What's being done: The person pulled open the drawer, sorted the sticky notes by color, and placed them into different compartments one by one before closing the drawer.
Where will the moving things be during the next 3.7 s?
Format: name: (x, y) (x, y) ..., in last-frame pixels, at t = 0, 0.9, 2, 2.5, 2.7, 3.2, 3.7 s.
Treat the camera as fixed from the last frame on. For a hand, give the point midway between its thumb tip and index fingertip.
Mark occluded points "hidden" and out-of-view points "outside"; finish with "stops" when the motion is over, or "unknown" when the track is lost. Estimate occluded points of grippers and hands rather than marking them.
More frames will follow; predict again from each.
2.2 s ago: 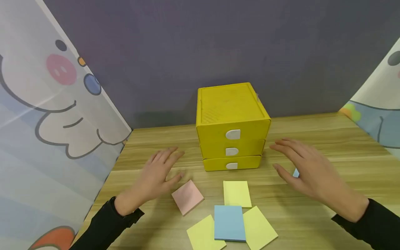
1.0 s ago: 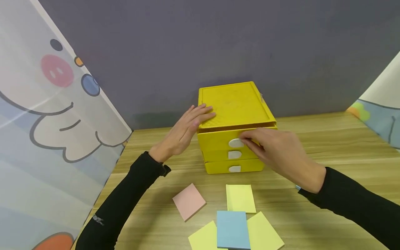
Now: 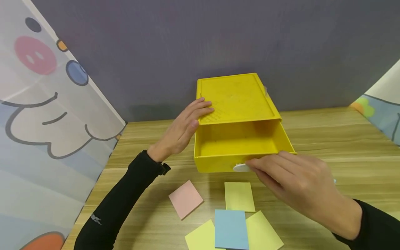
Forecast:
yellow sticky note pad: (239, 197) (238, 196) (242, 205) (235, 173) (232, 161) (226, 132) (230, 140)
right hand: (253, 170) (239, 200) (242, 211) unknown

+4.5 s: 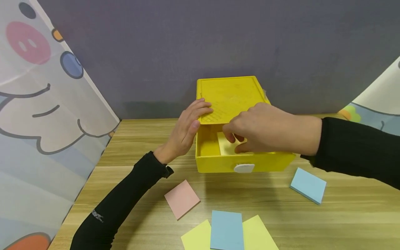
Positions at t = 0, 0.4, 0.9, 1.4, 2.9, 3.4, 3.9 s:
yellow sticky note pad: (258, 235) (258, 235) (258, 235) (253, 239) (263, 236) (256, 168) (250, 119)

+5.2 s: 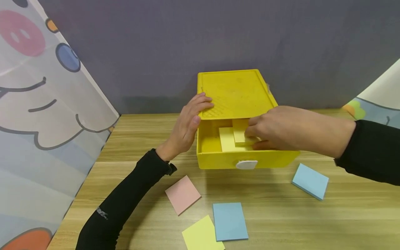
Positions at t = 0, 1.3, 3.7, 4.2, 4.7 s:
yellow sticky note pad: (202, 235) (202, 235) (206, 249) (192, 214) (238, 116)

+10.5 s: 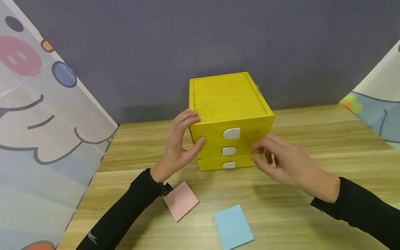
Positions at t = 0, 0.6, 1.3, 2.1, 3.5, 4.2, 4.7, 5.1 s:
yellow plastic drawer with white handle: (230, 149) (228, 149) (229, 162) (232, 165) stops
pink sticky note pad: (181, 201) (181, 201) (181, 201) (181, 201) (179, 207) (195, 240) (204, 230) (217, 188)
right hand: (256, 154) (236, 156) (237, 178) (240, 187) (181, 217) (184, 238) (205, 223) unknown

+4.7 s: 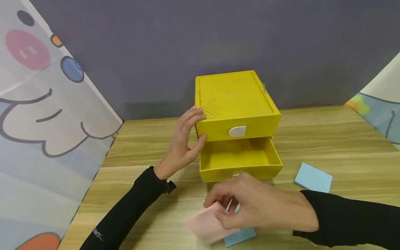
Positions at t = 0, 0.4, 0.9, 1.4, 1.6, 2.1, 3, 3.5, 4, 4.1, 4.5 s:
yellow plastic drawer with white handle: (239, 161) (239, 161) (239, 161) (239, 161) (239, 161) (239, 161) (237, 163) (238, 160) (234, 150) stops
pink sticky note pad: (211, 224) (224, 183) (235, 146) (235, 148) (236, 149) (234, 151) (237, 150) (237, 150) hidden hidden hidden
left hand: (204, 126) (205, 125) (205, 124) (204, 125) (204, 125) (204, 125) (204, 125) (203, 126) (209, 133) stops

